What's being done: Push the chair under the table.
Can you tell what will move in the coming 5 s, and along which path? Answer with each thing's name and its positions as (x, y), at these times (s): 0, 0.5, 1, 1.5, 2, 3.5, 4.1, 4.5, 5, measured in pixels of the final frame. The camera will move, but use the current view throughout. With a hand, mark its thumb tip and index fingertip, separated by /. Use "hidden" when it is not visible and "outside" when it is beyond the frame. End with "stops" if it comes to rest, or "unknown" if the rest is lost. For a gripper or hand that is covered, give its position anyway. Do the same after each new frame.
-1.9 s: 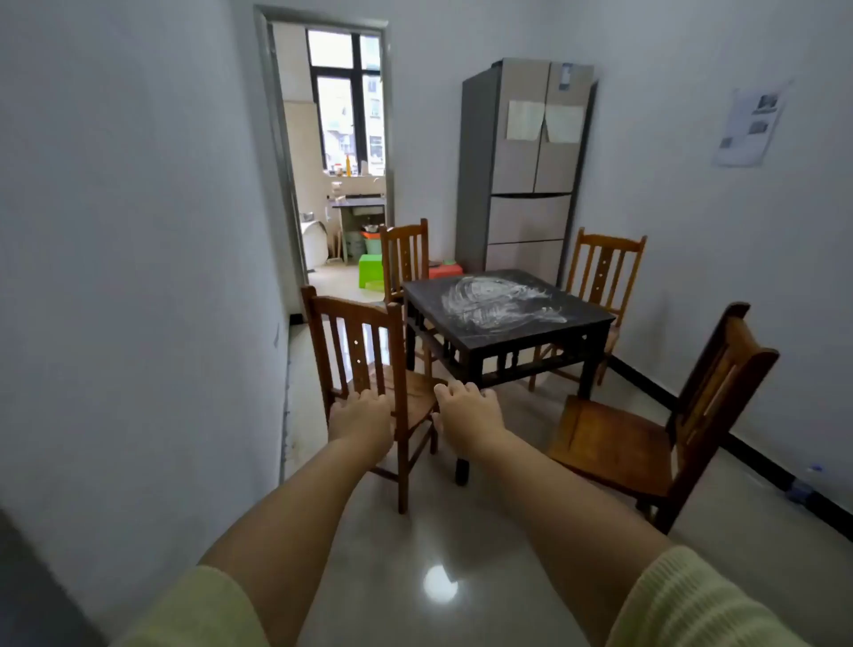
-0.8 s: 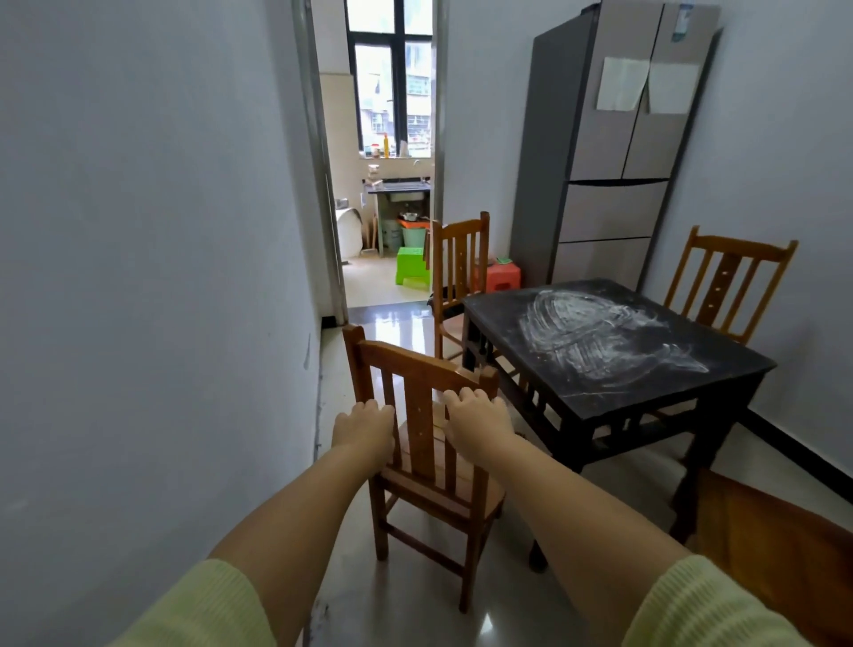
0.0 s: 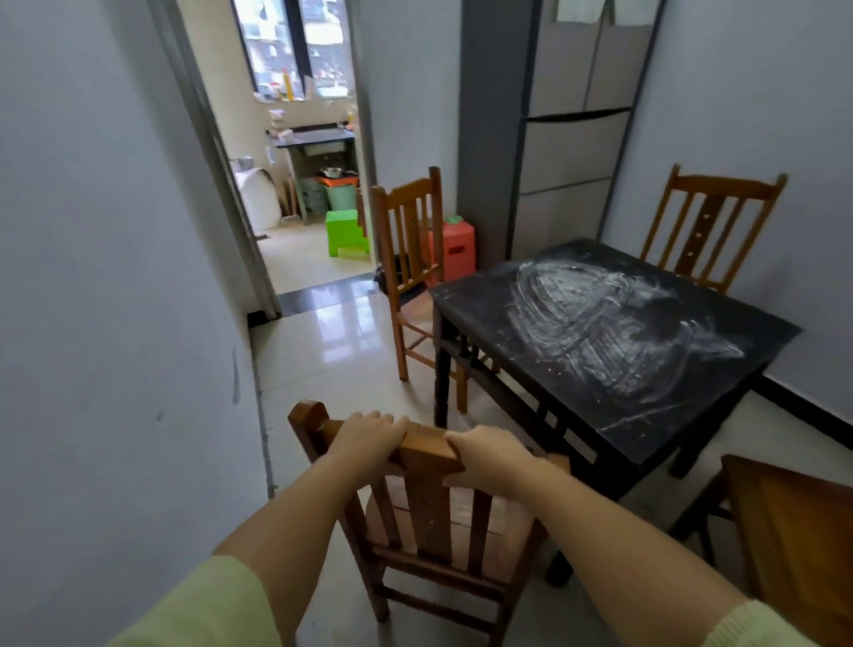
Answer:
wooden slat-back chair: (432, 520) (448, 492) (468, 469) (459, 433) stops
wooden slat-back chair with dark-capped post: (414, 260) (414, 260) (414, 260) (414, 260) (414, 260) (414, 260) (414, 260) (414, 260) (426, 245)
left hand: (409, 460)/(407, 425) (439, 429)/(434, 396) (463, 408)/(464, 381) (447, 362)/(452, 347) (465, 344)/(452, 338) (328, 222)/(325, 226) (335, 190)/(335, 194) (356, 180)/(354, 183) (406, 177)/(410, 179)
right hand: (440, 477)/(442, 462) (465, 432)/(470, 416) (488, 419)/(498, 406) (465, 376)/(478, 367) (450, 348)/(472, 358) (349, 226)/(351, 228) (353, 192)/(357, 193) (372, 192)/(375, 196) (417, 162)/(422, 166)

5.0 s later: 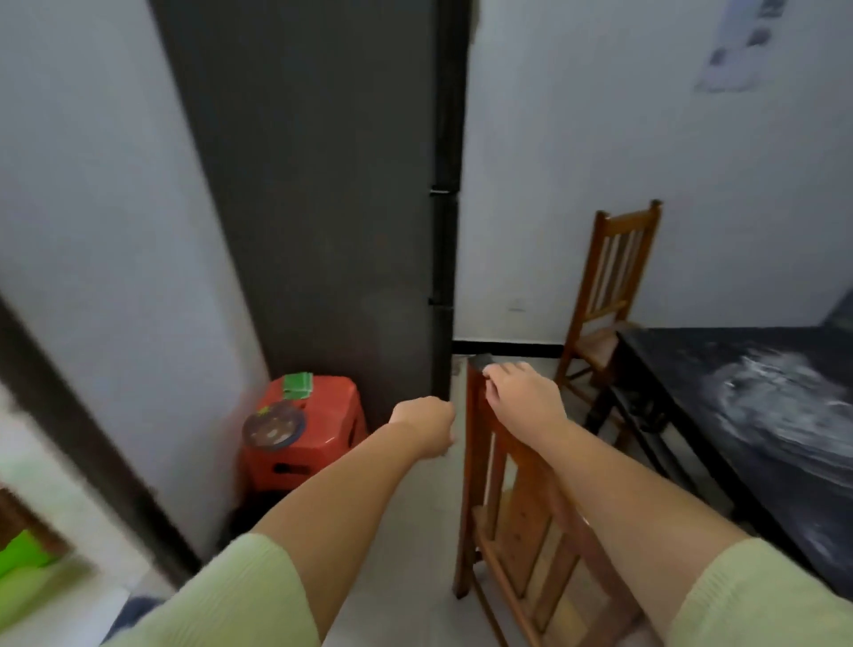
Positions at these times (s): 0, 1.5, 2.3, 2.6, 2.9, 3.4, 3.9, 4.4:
wooden slat-back chair with dark-capped post: (526, 514) (565, 497) (552, 421) (574, 440) (588, 464) (584, 458) (605, 292) (605, 292)
left hand: (451, 427)/(444, 420) (573, 401)/(584, 377) (556, 343)/(574, 328) (584, 360)/(595, 340) (597, 390)/(611, 374) (596, 384)/(604, 368) (597, 302)/(589, 304) (580, 261)/(574, 262)
right hand: (488, 379)/(487, 377) (592, 423)/(625, 436) (555, 351)/(572, 362) (591, 374)/(613, 385) (608, 409)/(633, 425) (613, 377)/(625, 407) (612, 308)/(611, 319) (598, 277)/(600, 282)

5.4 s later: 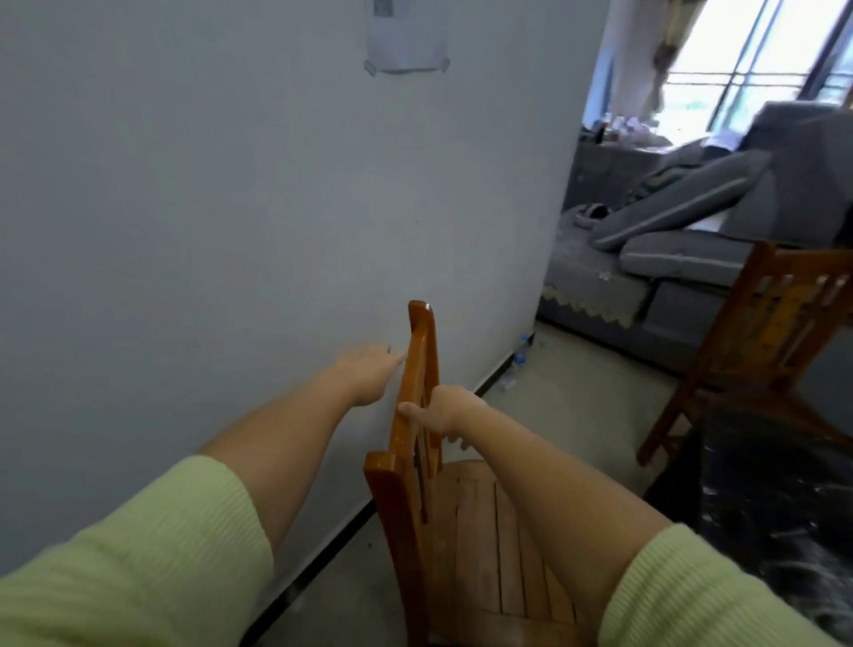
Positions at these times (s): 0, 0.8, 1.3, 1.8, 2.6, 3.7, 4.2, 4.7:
wooden slat-back chair: (420, 474) (440, 520) (482, 563) (529, 521) (543, 484) stops
left hand: (375, 371)/(405, 350) (420, 448)/(434, 416) (472, 505)/(505, 476) (532, 447)/(558, 437) (606, 387)/(609, 380) (651, 252)/(646, 254) (726, 224)/(722, 227) (803, 239)/(823, 243)
right hand: (401, 405)/(428, 420) (411, 490)/(420, 443) (482, 555)/(492, 514) (521, 479)/(533, 459) (600, 416)/(620, 420) (671, 285)/(675, 291) (777, 256)/(769, 255) (796, 260)/(809, 275)

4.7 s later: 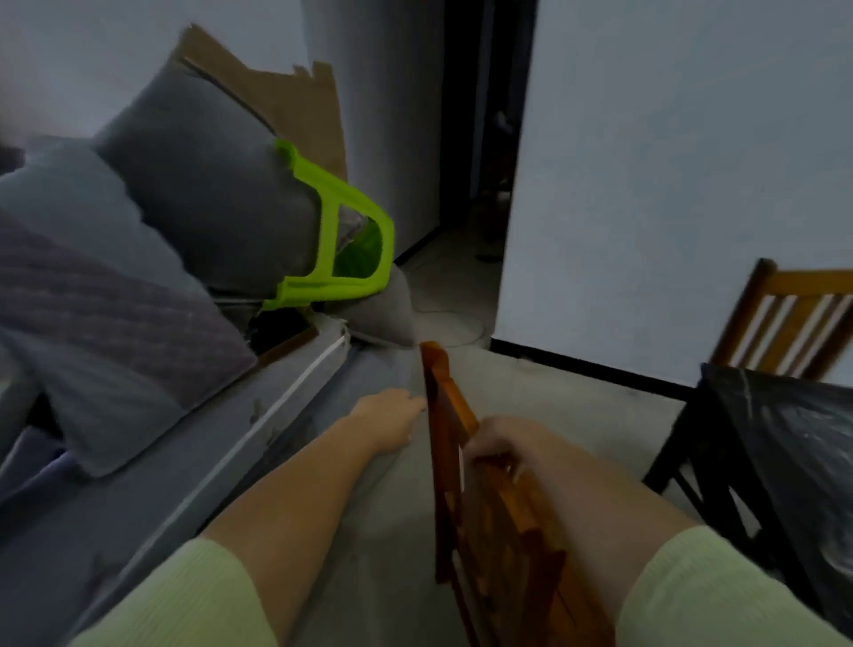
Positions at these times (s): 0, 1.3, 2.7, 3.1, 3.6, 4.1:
wooden slat-back chair: (486, 514) (505, 536) (602, 491) (602, 488) (635, 501) (618, 478)
left hand: (409, 423)/(421, 403) (489, 462)/(497, 435) (615, 401)/(637, 391) (613, 382)/(626, 371) (651, 399)/(660, 379) (632, 376)/(638, 366)
right hand: (463, 460)/(477, 452) (491, 469)/(522, 485) (614, 410)/(632, 425) (613, 414)/(639, 436) (652, 424)/(680, 454) (629, 402)/(653, 424)

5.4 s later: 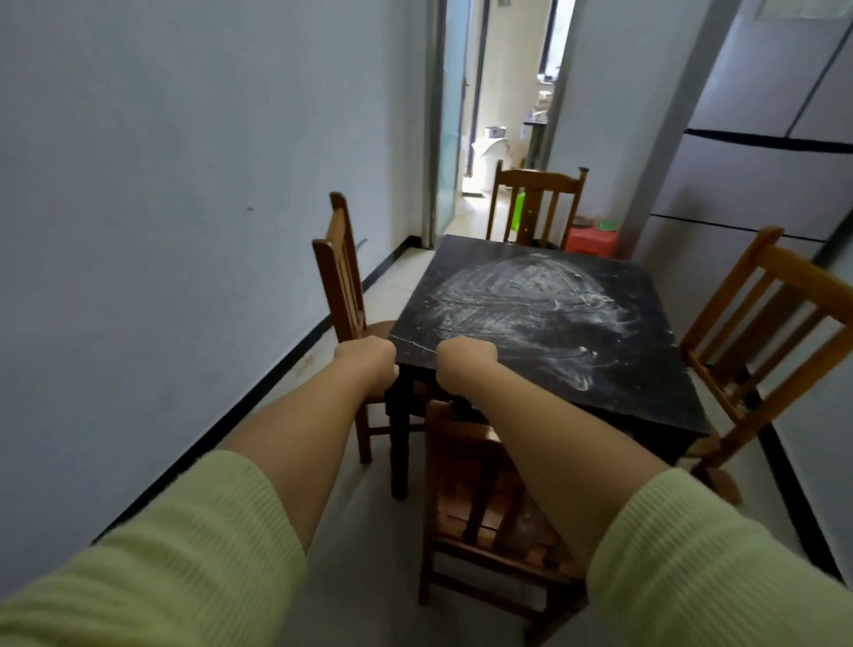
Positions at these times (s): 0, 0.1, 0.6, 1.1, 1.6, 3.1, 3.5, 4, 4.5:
wooden slat-back chair: (346, 293) (346, 293) (346, 293) (346, 293) (346, 293) (344, 274) (341, 269) (364, 261) (366, 267)
left hand: (396, 361)/(384, 367) (373, 361)/(361, 367) (292, 286)/(288, 293) (256, 246)/(249, 249) (306, 221)/(306, 223) (335, 225)/(354, 232) (333, 221)/(345, 223) (363, 216)/(375, 218) (363, 227)/(372, 219)
right hand: (450, 367)/(450, 368) (427, 363)/(422, 360) (349, 293)/(348, 289) (304, 257)/(306, 258) (320, 229)/(336, 226) (330, 223)/(343, 244) (325, 219)/(336, 238) (354, 209)/(356, 231) (354, 215)/(357, 233)

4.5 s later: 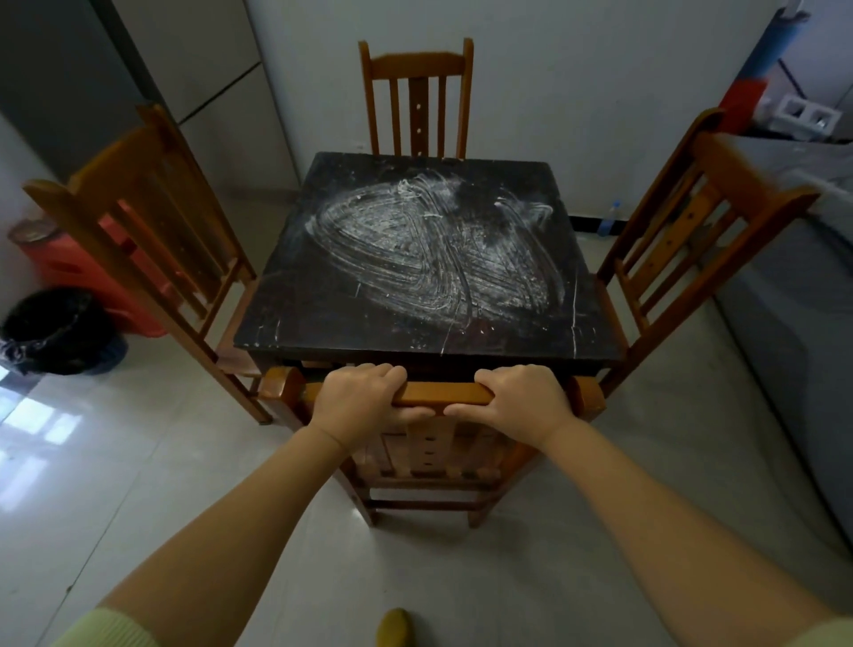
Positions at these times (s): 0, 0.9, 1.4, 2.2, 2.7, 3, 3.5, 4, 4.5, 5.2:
wooden slat-back chair: (426, 447) (434, 461) (275, 359) stops
wooden slat-back chair with dark-capped post: (167, 253) (167, 253) (167, 253) (167, 253) (167, 253) (171, 240) (191, 255) (188, 252) (186, 250) (193, 240)
left hand: (428, 407)/(392, 393) (436, 424)/(401, 403) (378, 292)/(353, 317) (63, 269)/(62, 284) (21, 176)/(21, 185) (38, 147)/(44, 151) (121, 160)/(146, 146) (133, 179)/(145, 165) (138, 169)/(158, 157) (147, 157)/(177, 156)
right hand: (449, 403)/(488, 393) (454, 425)/(490, 408) (387, 305)/(409, 314) (159, 264)/(167, 268) (88, 172)/(125, 186) (92, 157)/(126, 181) (120, 175)/(136, 178) (119, 173)/(131, 176) (111, 172)/(121, 193) (116, 156)/(127, 175)

